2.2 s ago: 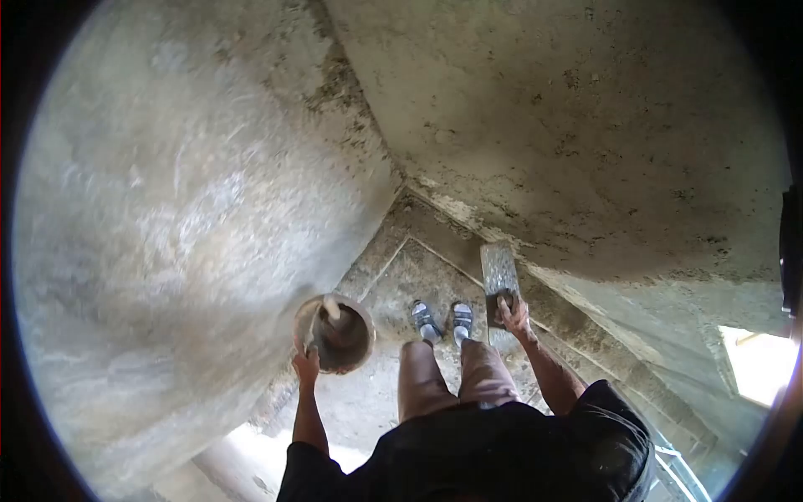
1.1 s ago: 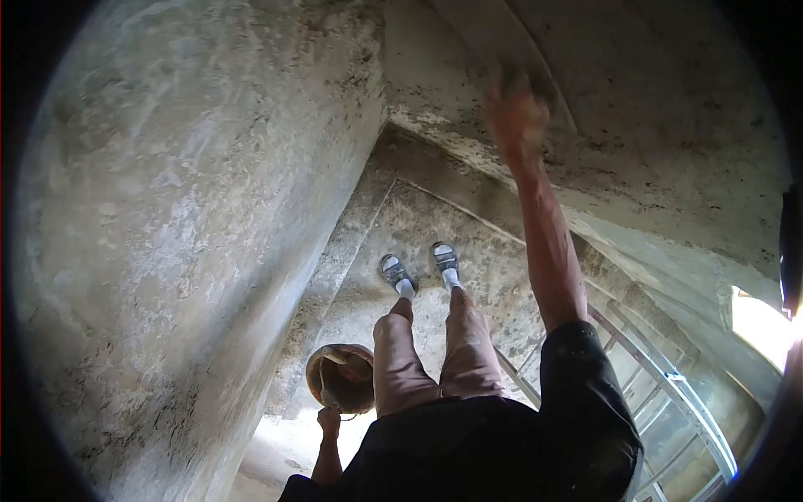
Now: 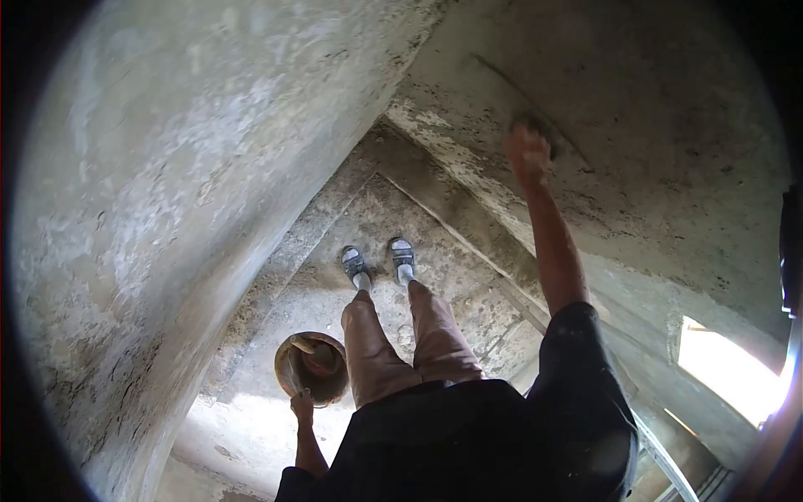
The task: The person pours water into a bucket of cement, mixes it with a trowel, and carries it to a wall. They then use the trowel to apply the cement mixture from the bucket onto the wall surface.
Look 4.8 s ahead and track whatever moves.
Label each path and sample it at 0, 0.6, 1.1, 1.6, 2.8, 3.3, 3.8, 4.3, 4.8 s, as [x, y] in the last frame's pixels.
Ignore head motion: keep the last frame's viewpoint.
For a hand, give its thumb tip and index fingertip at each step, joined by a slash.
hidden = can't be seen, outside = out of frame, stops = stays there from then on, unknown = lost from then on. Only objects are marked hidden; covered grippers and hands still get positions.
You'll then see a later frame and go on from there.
round cement bucket: [312, 369] [313, 364] [318, 367] [315, 366] [314, 361] [295, 332] [294, 319] [297, 335] [274, 325]
rectangular plastering trowel: [527, 118] [517, 103] [544, 102] [610, 128] [677, 157] [686, 131] [655, 259] [535, 253] [549, 189]
left hand: [307, 388]/[309, 396] [310, 391]/[316, 398] [316, 390]/[318, 397] [319, 386]/[323, 393] [312, 374]/[316, 377] [271, 397]/[275, 400] [248, 409]/[251, 413] [221, 368]/[218, 372] [180, 324]/[173, 329]
right hand: [523, 139]/[527, 141] [538, 126]/[536, 128] [554, 123]/[550, 121] [604, 150]/[606, 153] [670, 172]/[677, 184] [685, 153]/[698, 155] [654, 266]/[642, 265] [532, 256]/[530, 254] [560, 213]/[555, 203]

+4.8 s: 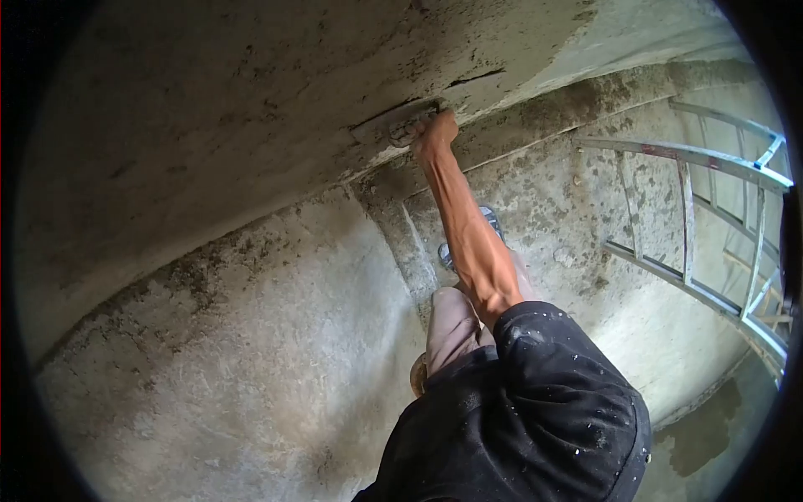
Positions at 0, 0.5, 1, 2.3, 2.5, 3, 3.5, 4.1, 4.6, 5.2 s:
round cement bucket: [422, 375] [406, 368] [407, 370] [487, 359] [499, 363] [526, 318] [529, 242] [568, 243] [571, 286] [555, 312]
rectangular plastering trowel: [408, 122] [445, 107] [427, 86] [501, 71] [544, 90] [533, 126] [486, 155] [486, 232] [533, 310] [515, 327]
left hand: [360, 423]/[362, 427] [337, 419]/[336, 424] [336, 425]/[332, 429] [472, 383]/[468, 387] [501, 379]/[499, 382] [524, 329]/[523, 332] [534, 243]/[526, 247] [549, 219]/[524, 232] [539, 280]/[537, 267] [527, 334]/[536, 308]
right hand: [450, 109]/[433, 112] [470, 98]/[458, 103] [474, 83]/[461, 92] [498, 83]/[506, 84] [553, 94]/[551, 103] [546, 154]/[543, 132] [515, 173]/[501, 166] [518, 233]/[500, 215] [551, 307]/[538, 297] [580, 304]/[563, 297]

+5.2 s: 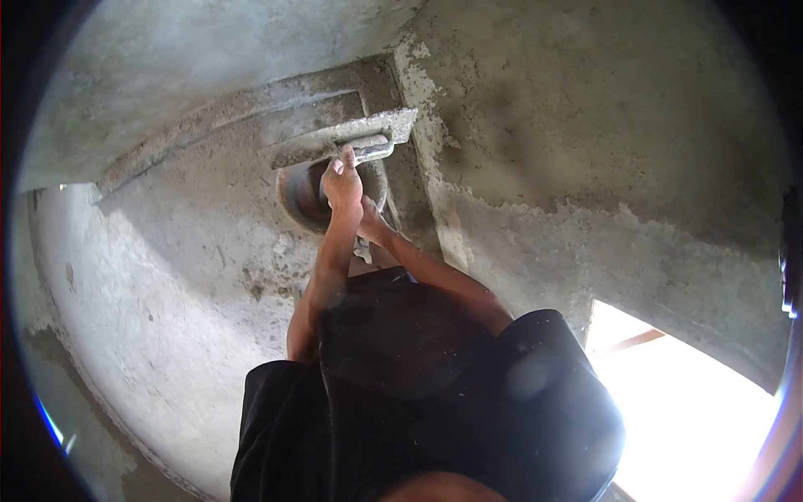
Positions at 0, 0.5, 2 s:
round cement bucket: [326, 192] [391, 190] [419, 219]
rectangular plastering trowel: [345, 139] [352, 122] [491, 107]
left hand: [348, 146]/[350, 164] [353, 124]/[330, 125] [479, 104]/[479, 113]
right hand: [337, 216]/[340, 199] [408, 191]/[414, 194] [440, 259]/[442, 248]

